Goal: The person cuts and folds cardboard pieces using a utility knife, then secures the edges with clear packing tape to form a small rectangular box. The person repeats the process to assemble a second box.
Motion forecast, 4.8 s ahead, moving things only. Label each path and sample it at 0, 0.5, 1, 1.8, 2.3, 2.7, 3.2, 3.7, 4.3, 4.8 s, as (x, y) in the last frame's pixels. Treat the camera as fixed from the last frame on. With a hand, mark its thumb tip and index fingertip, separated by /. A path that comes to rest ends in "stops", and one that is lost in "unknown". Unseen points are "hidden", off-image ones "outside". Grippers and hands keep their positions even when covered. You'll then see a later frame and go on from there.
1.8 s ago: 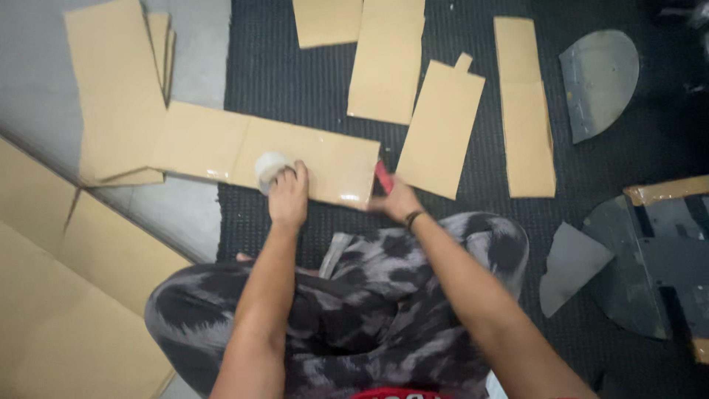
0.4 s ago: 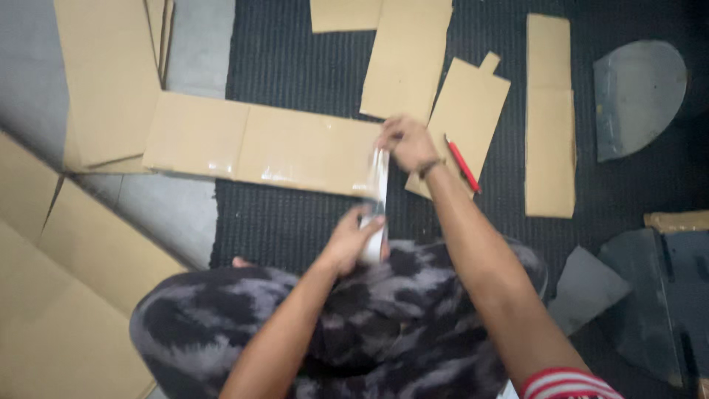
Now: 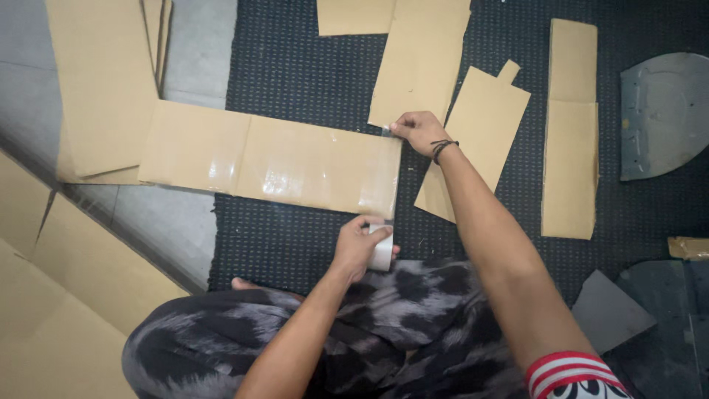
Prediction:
long taped cardboard box sleeve: (269, 158) (270, 158) (269, 157) (269, 156) (266, 153) (271, 120) (267, 130) stops
roll of clear packing tape: (380, 246) (379, 247) (379, 246) (374, 266) (372, 257) (383, 234) (375, 239) (365, 247) (372, 244) (365, 248)
red utility knife: (476, 179) (476, 179) (476, 179) (476, 179) (476, 179) (476, 179) (476, 179) (476, 179) (457, 178) (407, 232)
left hand: (389, 229)/(385, 222) (385, 231)/(382, 224) (386, 224)/(382, 221) (384, 237)/(387, 248) (388, 230)/(390, 231) (398, 220)/(398, 208) (381, 252)/(386, 225) (382, 233)/(387, 223) (384, 213)/(386, 225) (378, 209)/(379, 223)
right hand: (385, 126)/(389, 130) (382, 141)/(406, 140) (376, 215)/(384, 173) (375, 222)/(375, 184) (374, 211)/(375, 174) (401, 176)/(402, 173) (381, 216)/(396, 182) (373, 219)/(393, 183) (459, 188)/(455, 188) (418, 250)/(430, 242)

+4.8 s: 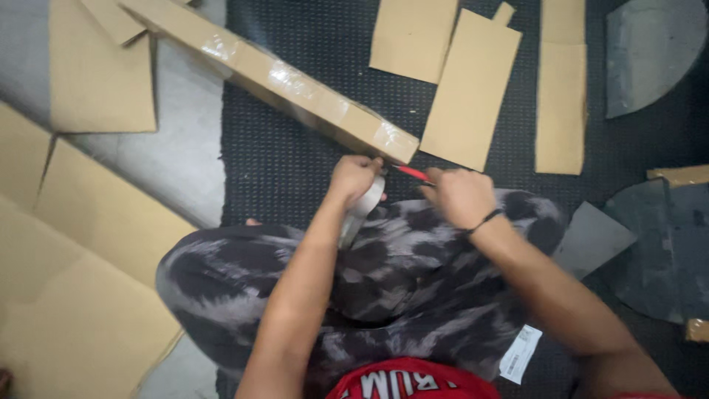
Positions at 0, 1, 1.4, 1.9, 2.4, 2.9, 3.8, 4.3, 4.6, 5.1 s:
roll of clear packing tape: (369, 196) (340, 182) (345, 163) (350, 162) (350, 165) (343, 165) (345, 173) stops
red utility knife: (412, 173) (419, 200) (419, 200) (419, 200) (419, 200) (419, 200) (419, 200) (425, 193) (417, 191) (375, 156)
left hand: (381, 157)/(381, 172) (362, 168)/(359, 165) (366, 144)/(363, 143) (367, 143)/(363, 135) (364, 153)/(358, 142) (356, 160)/(356, 147) (360, 144)/(359, 150) (361, 145)/(360, 151) (360, 141)/(360, 149) (354, 140)/(357, 150)
right hand: (422, 191)/(433, 184) (378, 119)/(384, 111) (377, 95)/(385, 102) (388, 140)/(384, 99) (372, 148)/(390, 127) (353, 140)/(368, 99) (408, 146)/(414, 119) (428, 194)/(424, 185) (434, 203)/(428, 177) (395, 176)/(392, 168)

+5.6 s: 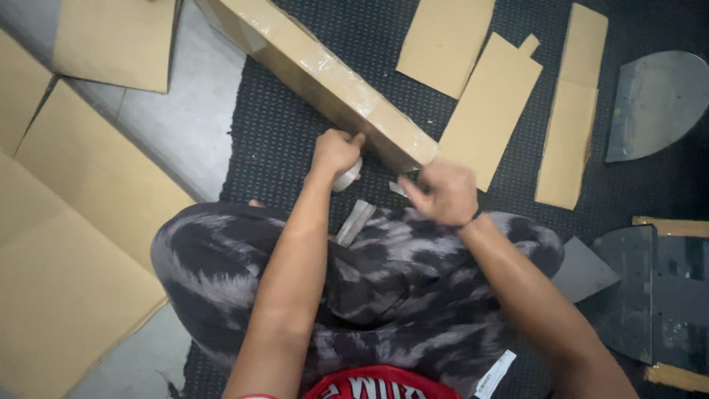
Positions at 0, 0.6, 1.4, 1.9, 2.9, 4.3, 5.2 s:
long taped cardboard box sleeve: (316, 75) (309, 100) (309, 106) (309, 106) (284, 88) (536, 53) (628, 142)
roll of clear packing tape: (347, 174) (366, 189) (411, 183) (501, 166) (544, 203) stops
red utility knife: (401, 188) (401, 188) (401, 188) (401, 188) (430, 207) (585, 151) outside
cardboard panel with tab: (490, 109) (490, 109) (490, 109) (490, 109) (490, 109) (553, 84) (669, 235)
left hand: (365, 135)/(357, 151) (374, 163)/(371, 168) (396, 197)/(401, 184) (323, 107)/(314, 97) (162, 63)/(137, 60) (499, 38)/outside (507, 149)/(548, 46)
right hand: (401, 186)/(422, 179) (389, 157)/(385, 135) (409, 173)/(418, 157) (497, 180)/(503, 182) (422, 211)/(417, 206) (531, 136)/(538, 144) (630, 265)/(616, 247)

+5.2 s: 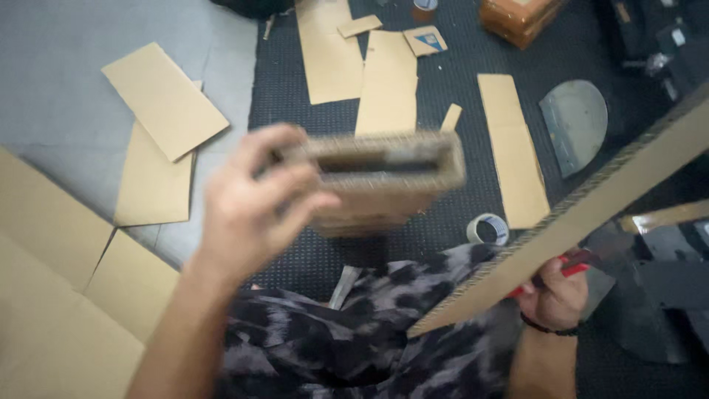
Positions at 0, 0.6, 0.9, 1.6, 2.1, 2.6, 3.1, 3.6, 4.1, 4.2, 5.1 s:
long taped cardboard box sleeve: (374, 180) (396, 278) (388, 234) (304, 188) (306, 175) (315, 181) (303, 183) (293, 191) stops
red utility knife: (559, 272) (454, 332) (413, 284) (483, 274) (467, 263) (416, 179) (420, 176) (494, 196) (309, 195) (312, 191) (354, 226)
cardboard panel with tab: (565, 227) (590, 256) (554, 205) (439, 226) (366, 249) (326, 254) (392, 301) (395, 302) (381, 309) (381, 307) (388, 292)
left hand: (342, 200)/(323, 149) (354, 323)/(359, 308) (357, 278)/(353, 277) (310, 242)/(315, 224) (317, 220)/(310, 207) (266, 283)/(274, 270) (336, 248)/(348, 244) (341, 242)/(356, 237) (348, 251)/(349, 229) stops
right hand: (560, 261)/(545, 250) (513, 263)/(489, 245) (445, 203)/(435, 183) (460, 286)/(449, 264) (447, 263)/(447, 255) (379, 201)/(382, 158) (407, 198)/(396, 166) (493, 208)/(478, 151) (317, 221)/(337, 191) (320, 219)/(341, 192) (413, 252)/(392, 214)

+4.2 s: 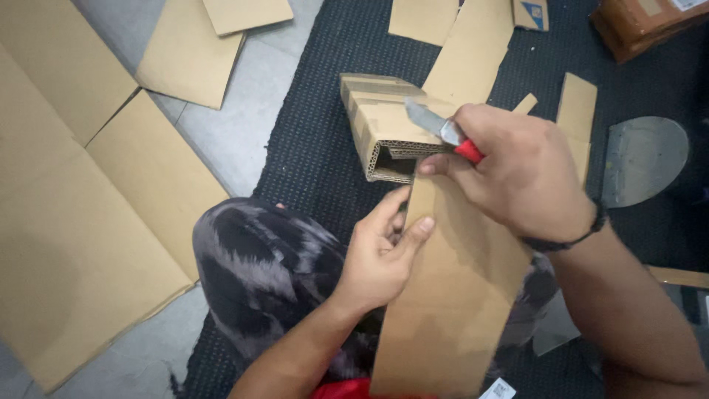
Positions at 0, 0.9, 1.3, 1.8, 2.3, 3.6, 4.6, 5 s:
red utility knife: (454, 137) (471, 194) (439, 197) (448, 204) (584, 145) (435, 200) (429, 156) (426, 160)
cardboard panel with tab: (449, 283) (458, 270) (453, 271) (452, 267) (455, 282) (352, 131) (347, 128) (345, 130)
left hand: (429, 219)/(428, 189) (432, 215)/(432, 189) (434, 221)/(434, 196) (436, 225)/(427, 197) (416, 242)/(417, 223) (414, 125)/(416, 120) (409, 131)/(411, 122) (409, 133)/(412, 125)
right hand: (419, 170)/(457, 149) (506, 241)/(491, 193) (502, 250)/(478, 195) (489, 246)/(470, 199) (558, 161)/(555, 166) (421, 179)/(438, 180) (422, 162)/(434, 149) (419, 165)/(427, 158)

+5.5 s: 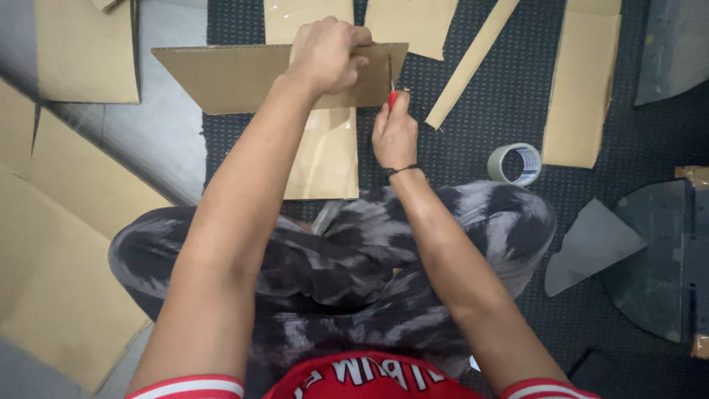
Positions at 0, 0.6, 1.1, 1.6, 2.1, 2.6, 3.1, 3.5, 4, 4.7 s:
red utility knife: (392, 98) (387, 108) (385, 117) (398, 131) (399, 93) (395, 83) (385, 109) (383, 116) (384, 126) (423, 160)
cardboard panel with tab: (279, 78) (280, 76) (279, 70) (281, 68) (281, 78) (283, 85) (283, 85) (283, 79) (276, 81) (456, 64)
left hand: (362, 63)/(365, 48) (360, 59)/(361, 46) (361, 56)/(362, 40) (353, 51)/(356, 37) (370, 62)/(367, 55) (376, 66)/(370, 64) (375, 66)/(370, 61) (374, 60)/(371, 55) (370, 57)/(366, 52) outside
right hand: (385, 104)/(394, 94) (381, 116)/(389, 108) (378, 125)/(388, 114) (383, 141)/(402, 131) (384, 104)/(401, 88) (383, 93)/(396, 91) (375, 113)/(388, 111) (371, 124)/(386, 122) (377, 135)/(391, 129) (480, 77)/(488, 78)

